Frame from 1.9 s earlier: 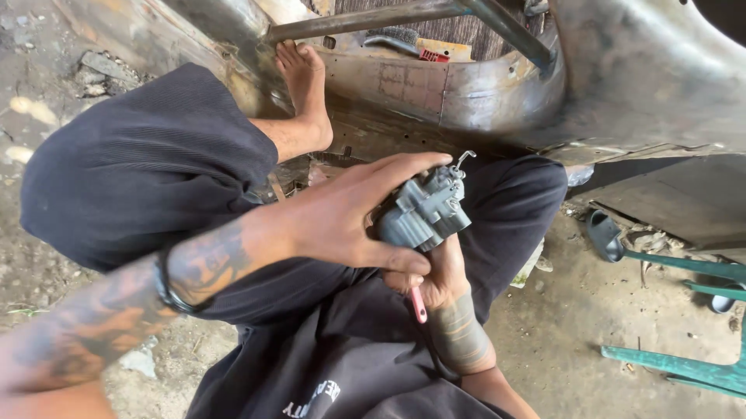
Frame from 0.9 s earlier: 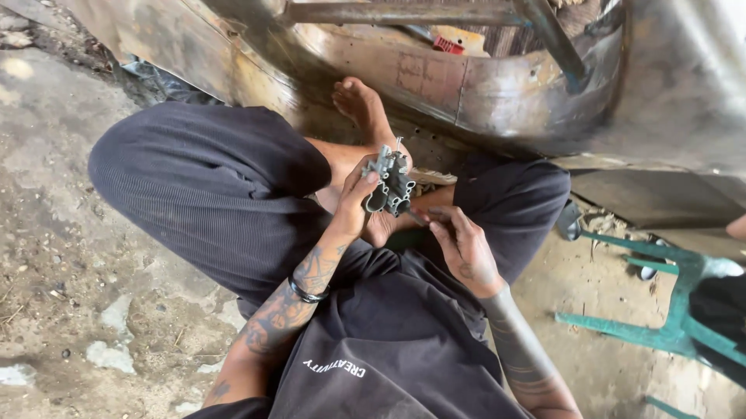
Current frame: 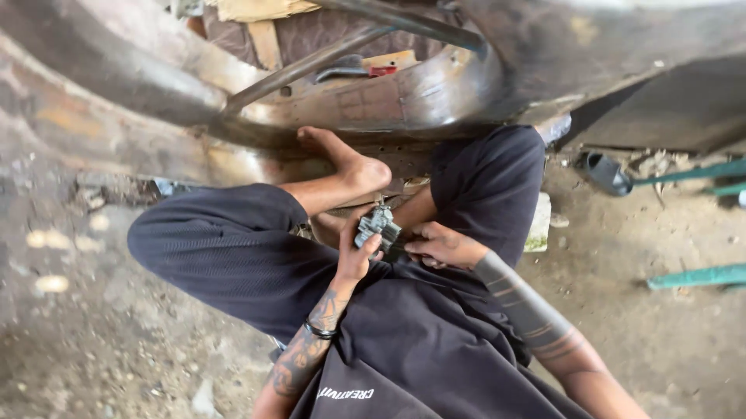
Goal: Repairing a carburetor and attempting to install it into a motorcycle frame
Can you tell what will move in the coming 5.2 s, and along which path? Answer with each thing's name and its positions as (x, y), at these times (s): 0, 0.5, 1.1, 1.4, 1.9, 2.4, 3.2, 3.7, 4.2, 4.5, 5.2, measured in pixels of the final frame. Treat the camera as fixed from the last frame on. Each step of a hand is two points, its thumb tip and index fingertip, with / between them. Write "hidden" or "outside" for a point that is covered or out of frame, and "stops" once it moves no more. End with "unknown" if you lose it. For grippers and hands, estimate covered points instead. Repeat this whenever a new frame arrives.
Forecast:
gray metal carburetor: (378, 228) (362, 219) (371, 227) (374, 232) (397, 254) (404, 251) (418, 256) stops
red-handled brush: (410, 239) (396, 235) (406, 241) (406, 238) (436, 259) (441, 270) (454, 279) (456, 278) (456, 281) stops
left hand: (381, 234)/(371, 206) (357, 214)/(354, 199) (369, 225)/(359, 206) (384, 240)/(362, 216) (390, 259)/(380, 228) (399, 263)/(392, 223) (417, 262)/(412, 229) (418, 261)/(414, 230) (421, 263)/(419, 232) (421, 260)/(420, 229) (421, 256)/(422, 230)
right hand: (402, 248)/(407, 248) (395, 240)/(401, 238) (397, 250)/(401, 239) (403, 245)/(413, 247) (439, 269)/(453, 274) (443, 281)/(454, 269) (462, 294)/(465, 286) (461, 293)/(467, 289) (466, 296)/(470, 288) (459, 291)/(469, 291) (466, 300)/(475, 292)

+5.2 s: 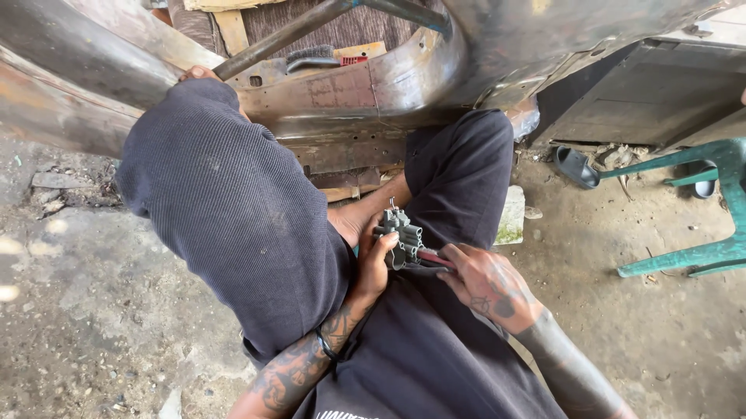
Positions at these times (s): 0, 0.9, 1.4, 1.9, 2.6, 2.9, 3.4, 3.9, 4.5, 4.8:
gray metal carburetor: (400, 236) (399, 235) (401, 234) (400, 235) (406, 232) (410, 234) (427, 177) (391, 93) (318, 95) (346, 94)
red-handled brush: (435, 258) (431, 256) (435, 254) (435, 255) (440, 246) (460, 228) (475, 137) outside (354, 41) (384, 26)
left hand: (397, 233)/(398, 208) (397, 230)/(398, 208) (399, 232)/(399, 210) (396, 230)/(397, 208) (389, 220)/(397, 210) (385, 213)/(400, 205) (392, 155)/(423, 137) (333, 76)/(371, 33) (258, 80)/(310, 44) (287, 73)/(333, 38)
right hand: (444, 273)/(453, 266) (440, 266)/(445, 266) (446, 263)/(453, 264) (447, 269)/(453, 263) (441, 245)/(454, 240) (460, 225)/(469, 226) (477, 139)/(486, 135) outside (338, 42)/(373, 4) (369, 20)/outside

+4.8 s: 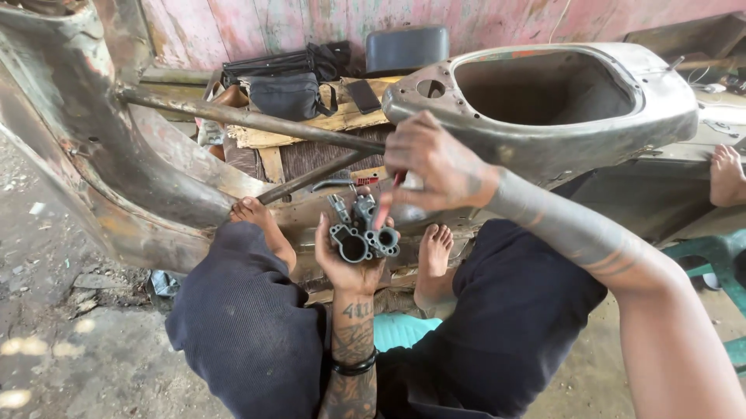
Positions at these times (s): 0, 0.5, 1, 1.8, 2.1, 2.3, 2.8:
gray metal carburetor: (362, 228) (361, 241) (351, 237) (342, 243) (348, 244) (351, 241) (355, 241)
red-handled brush: (389, 196) (377, 205) (362, 185) (359, 184) (350, 229) (362, 194) (360, 225)
left hand: (321, 217)/(354, 192) (320, 226)/(353, 204) (313, 227)/(337, 212) (304, 232)/(328, 212) (309, 230)/(333, 212) (315, 228)/(336, 218) (318, 228)/(340, 212)
right hand: (380, 196)/(402, 176) (367, 207)/(390, 176) (352, 201)/(370, 168) (343, 200)/(368, 164) (339, 237)/(362, 203) (349, 209)/(377, 178) (348, 235)/(371, 199)

